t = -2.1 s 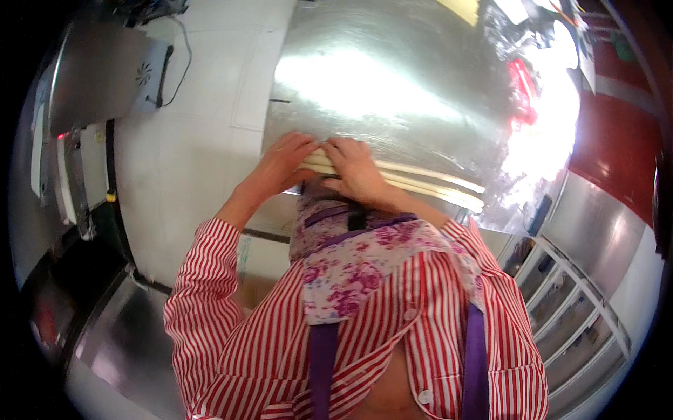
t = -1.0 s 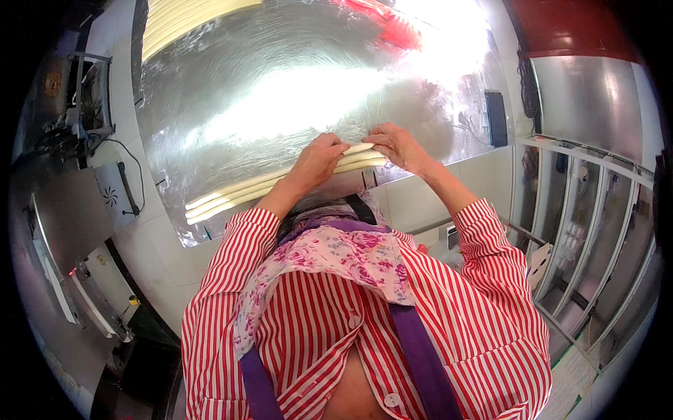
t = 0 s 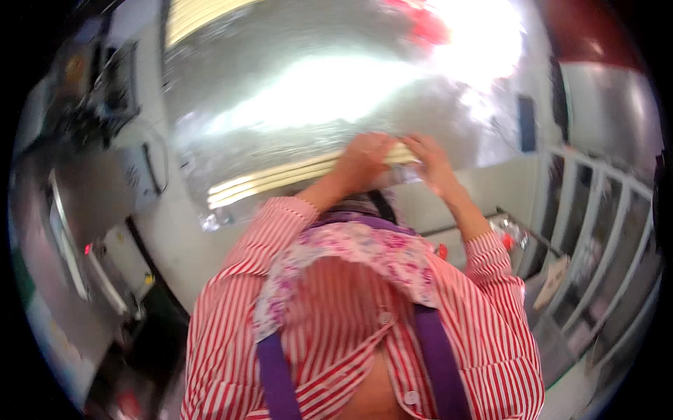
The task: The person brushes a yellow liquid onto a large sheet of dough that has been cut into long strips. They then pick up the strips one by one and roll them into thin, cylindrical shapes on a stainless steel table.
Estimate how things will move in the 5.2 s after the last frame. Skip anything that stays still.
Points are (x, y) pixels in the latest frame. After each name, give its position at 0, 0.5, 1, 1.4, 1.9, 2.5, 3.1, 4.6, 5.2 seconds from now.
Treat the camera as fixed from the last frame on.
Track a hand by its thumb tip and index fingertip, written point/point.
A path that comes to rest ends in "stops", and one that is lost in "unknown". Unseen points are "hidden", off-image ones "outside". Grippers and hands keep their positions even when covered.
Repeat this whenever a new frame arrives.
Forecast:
rolled dough rope: (305, 163) (315, 164) (289, 173) (286, 174) (293, 173) stops
long yellow dough strip: hidden hidden hidden hidden (236, 11) (206, 10) (296, 127) stops
left hand: (387, 165)/(394, 142) (281, 192)/(269, 168) (218, 205)/(206, 191) (233, 206)/(215, 191) (166, 79)/(154, 73) (180, 37)/(177, 43) (312, 126)/(307, 99) (311, 129)/(311, 118) (290, 132)/(287, 131)
right hand: (411, 164)/(403, 139) (362, 179)/(347, 150) (251, 203)/(232, 181) (247, 208)/(225, 188) (298, 1)/(315, 4) outside (379, 111)/(374, 101) (328, 148)/(333, 110) (309, 153)/(311, 116)

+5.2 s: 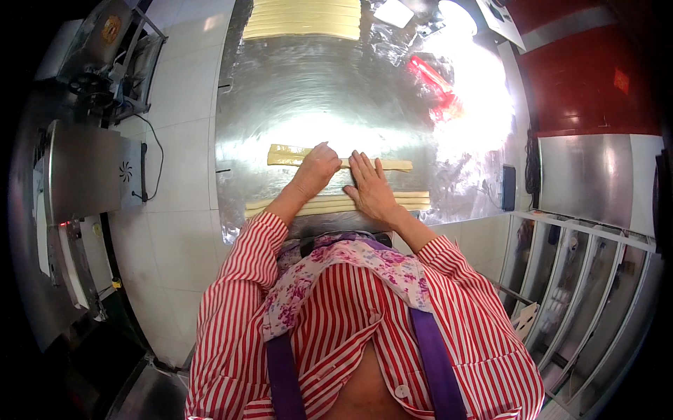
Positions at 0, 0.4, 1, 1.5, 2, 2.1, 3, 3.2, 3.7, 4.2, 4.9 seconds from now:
long yellow dough strip: (342, 163) (335, 162) (335, 164) (329, 164) (324, 166) (325, 167) (332, 169) (331, 169) (337, 175) (341, 176) (335, 177)
left hand: (335, 166)/(334, 165) (321, 165)/(322, 162) (298, 167)/(301, 161) (275, 166)/(280, 158) (270, 176)/(270, 167) (271, 179)/(270, 173) (283, 182)/(283, 172) (293, 180)/(294, 169) (304, 181)/(307, 171) (332, 180)/(334, 171) (387, 182)/(390, 173)

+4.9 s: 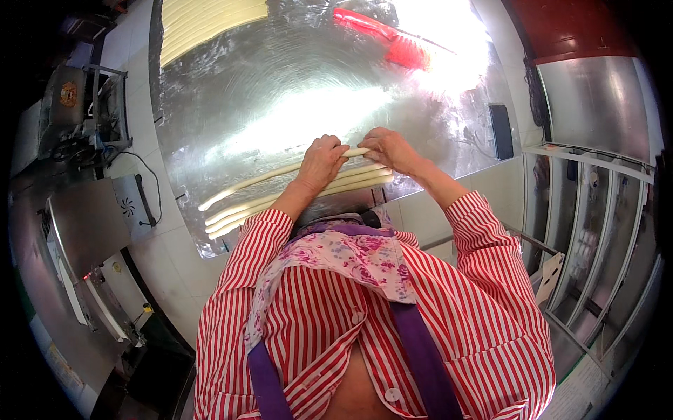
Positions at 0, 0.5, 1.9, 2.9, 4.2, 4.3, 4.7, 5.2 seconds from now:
long yellow dough strip: (287, 169) (289, 172) (317, 175) (335, 174) (307, 179) stops
long yellow dough strip: (211, 33) (211, 33) hidden hidden (188, 44) (174, 48) (236, 126) (270, 161)
left hand: (347, 159)/(348, 149) (358, 168)/(362, 159) (230, 204)/(237, 195) (203, 235)/(189, 220) (164, 71)/(157, 75) (162, 72)/(155, 76) (183, 156)/(178, 144) (324, 153)/(326, 128)
right hand: (368, 156)/(362, 147) (381, 162)/(373, 154) (292, 188)/(290, 180) (220, 233)/(206, 213) (224, 20)/(229, 16) (194, 40)/(195, 32) (308, 102)/(307, 87) (345, 139)/(340, 133)

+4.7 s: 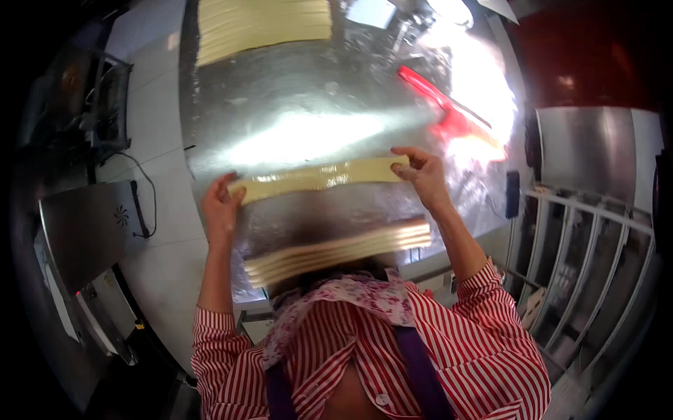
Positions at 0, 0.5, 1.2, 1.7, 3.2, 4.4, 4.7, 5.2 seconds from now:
long yellow dough strip: (321, 175) (336, 207) (335, 210) (337, 205) (337, 209) (325, 214) (325, 218) (330, 223)
left hand: (241, 188)/(234, 173) (387, 208)/(395, 188) (377, 210)/(383, 200) (355, 209)/(361, 198) (305, 218)/(307, 207) (272, 229)/(271, 220) (272, 237)/(270, 230) (264, 241)/(261, 233)
right hand: (394, 167)/(391, 151) (403, 196)/(398, 189) (396, 220)/(399, 199) (368, 226)/(377, 197) (323, 233)/(323, 203) (287, 225)/(288, 218) (286, 234)/(282, 226) (352, 223)/(349, 215)

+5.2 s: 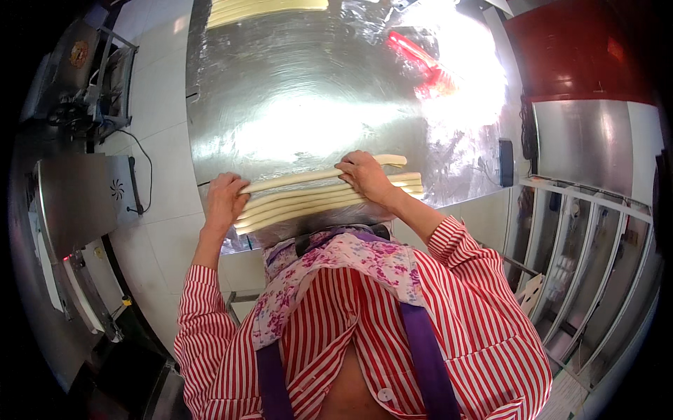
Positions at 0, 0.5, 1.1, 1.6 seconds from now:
left hand: (251, 193)/(249, 184) (307, 180)/(309, 168) (384, 172)/(385, 164) (386, 171)/(387, 164)
right hand: (341, 177)/(338, 168) (385, 170)/(381, 161) (397, 168)/(394, 163) (397, 168)/(394, 163)

